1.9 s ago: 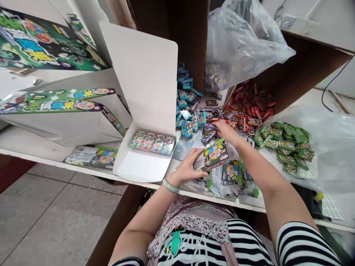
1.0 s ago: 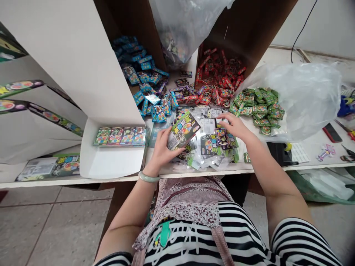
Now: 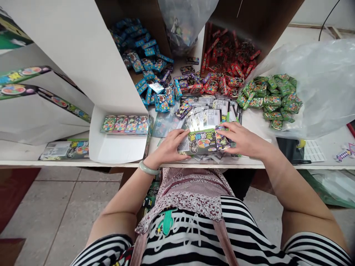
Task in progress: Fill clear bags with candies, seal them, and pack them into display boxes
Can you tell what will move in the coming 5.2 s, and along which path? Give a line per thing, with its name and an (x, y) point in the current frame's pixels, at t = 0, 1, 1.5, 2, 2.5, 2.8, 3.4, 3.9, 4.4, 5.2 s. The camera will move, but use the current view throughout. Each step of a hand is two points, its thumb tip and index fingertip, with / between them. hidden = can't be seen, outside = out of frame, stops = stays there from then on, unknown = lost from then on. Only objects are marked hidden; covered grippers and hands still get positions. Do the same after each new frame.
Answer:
clear candy bag with printed card: (201, 143) (183, 140) (166, 140) (165, 135) (188, 137) (191, 140) (195, 148) (193, 145) (197, 147) (209, 164)
blue candy box: hidden hidden (170, 93) (206, 114) (223, 128) (224, 134) (218, 145) (217, 138) (216, 145) hidden
left hand: (189, 156)/(191, 130) (180, 163)/(173, 132) (163, 163)/(159, 135) (166, 157)/(161, 132) (185, 154)/(178, 128) (184, 156)/(180, 130) (185, 162)/(187, 136) (186, 162)/(185, 134) (189, 161)/(186, 134) (204, 154)/(201, 135)
right hand: (223, 148)/(214, 132) (194, 109)/(193, 105) (164, 95)/(169, 89) (208, 105)/(208, 104) (221, 138)/(224, 121) (224, 145)/(220, 126) (222, 154)/(211, 138) (220, 150)/(213, 129) (214, 156)/(208, 132) (225, 149)/(236, 135)

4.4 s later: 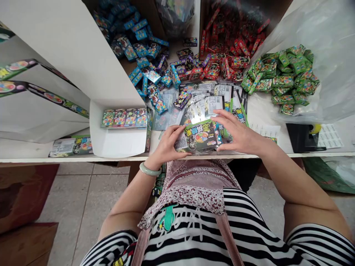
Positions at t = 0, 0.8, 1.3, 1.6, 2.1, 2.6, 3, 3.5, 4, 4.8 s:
clear candy bag with printed card: (199, 137) (212, 156) (216, 161) (215, 161) (211, 161) (210, 163) (212, 162) (215, 159) (222, 157) (213, 159)
left hand: (191, 153)/(186, 124) (206, 144)/(202, 125) (207, 141)/(207, 139) (211, 143)/(209, 139) (213, 138)/(207, 139) (211, 140)/(208, 143) (209, 149)/(211, 146) (207, 146)/(209, 143) (209, 139)/(208, 137) (211, 138)/(212, 139)
right hand: (216, 146)/(209, 121) (228, 138)/(241, 122) (229, 140)/(230, 138) (227, 143)/(229, 143) (220, 139)/(224, 140) (222, 149)/(221, 145) (225, 148)/(225, 147) (224, 147)/(221, 141) (260, 125)/(259, 125) (213, 135)/(218, 137)

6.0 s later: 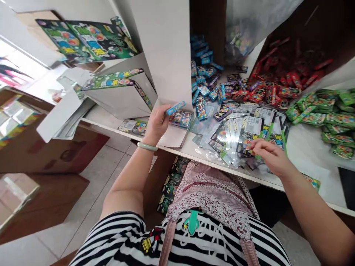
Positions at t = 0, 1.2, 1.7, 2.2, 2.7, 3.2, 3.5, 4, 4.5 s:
left hand: (171, 114)/(172, 108) (245, 157)/(244, 158) (239, 157)/(242, 156) (240, 161)/(238, 159) (240, 164)/(244, 162) (239, 159)/(235, 162) (239, 158)/(237, 162) (224, 151)/(226, 151) (200, 139)/(203, 140)
right hand: (253, 148)/(257, 156) (248, 160)/(239, 157) (243, 160)/(235, 158) (243, 163)/(234, 159) (242, 167)/(234, 163) (239, 163)/(233, 163) (241, 162)/(234, 161) (250, 160)/(244, 156) (250, 127)/(253, 114)

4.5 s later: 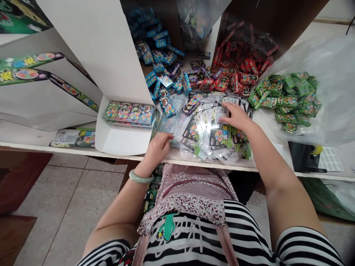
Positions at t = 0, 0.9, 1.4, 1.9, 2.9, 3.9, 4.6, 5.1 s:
clear candy bag with printed card: (220, 127) (217, 128) (218, 126) (209, 117) (211, 105) (247, 134) (228, 171) (221, 183)
left hand: (169, 140)/(173, 140) (217, 150)/(214, 129) (215, 150)/(212, 131) (194, 117)/(202, 114) (207, 98)/(208, 102) (242, 136)/(237, 125) (223, 159)/(219, 145) (214, 155)/(209, 150)
right hand: (219, 119)/(220, 105) (215, 125)/(219, 109) (218, 114)/(220, 109) (210, 118)/(211, 118) (212, 120)/(215, 120) (244, 151)/(239, 145) (240, 157)/(235, 149) (236, 158)/(238, 155)

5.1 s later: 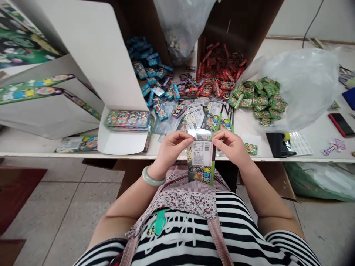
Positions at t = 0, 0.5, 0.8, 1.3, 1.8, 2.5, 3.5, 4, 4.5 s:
clear candy bag with printed card: (201, 161) (197, 169) (192, 172) (195, 162) (205, 150) (211, 149) (205, 149) (191, 134) (192, 120)
left hand: (194, 139)/(191, 137) (194, 144)/(190, 143) (189, 145)/(186, 150) (191, 146)/(190, 146) (199, 134)/(196, 134) (208, 133)/(205, 133) (205, 134)/(200, 129) (180, 116)/(179, 111) (178, 116)/(172, 114)
right hand: (211, 140)/(214, 139) (202, 146)/(206, 143) (198, 147)/(203, 150) (202, 146)/(201, 146) (247, 130)/(245, 130) (228, 125)/(230, 129) (201, 130)/(204, 130) (251, 106)/(251, 103) (262, 112)/(265, 112)

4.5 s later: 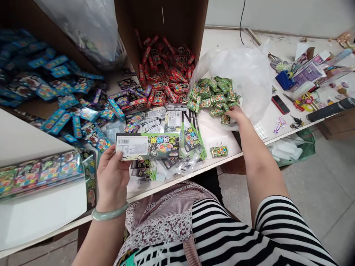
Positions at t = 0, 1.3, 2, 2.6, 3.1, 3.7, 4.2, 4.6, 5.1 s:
clear candy bag with printed card: (149, 146) (156, 153) (153, 159) (155, 165) (140, 159) (127, 162) (139, 165) (148, 168) (135, 165)
green candy box: (227, 118) (184, 135) (176, 150) (173, 157) hidden hidden hidden hidden hidden
red candy box: hidden hidden hidden hidden hidden (172, 97) (177, 135) (168, 157) hidden
left hand: (125, 150)/(117, 148) (158, 169)/(147, 143) (153, 174)/(140, 148) (157, 181)/(145, 152) (148, 175)/(126, 150) (136, 174)/(110, 152) (146, 179)/(123, 156) (150, 180)/(132, 156) (147, 181)/(120, 157)
right hand: (223, 110)/(226, 110) (184, 127)/(183, 116) (184, 157)/(166, 143) (177, 167)/(159, 145) (176, 108)/(174, 104) (172, 95)/(174, 98) (177, 135)/(178, 124) (166, 156)/(161, 148) (147, 137)/(147, 144)

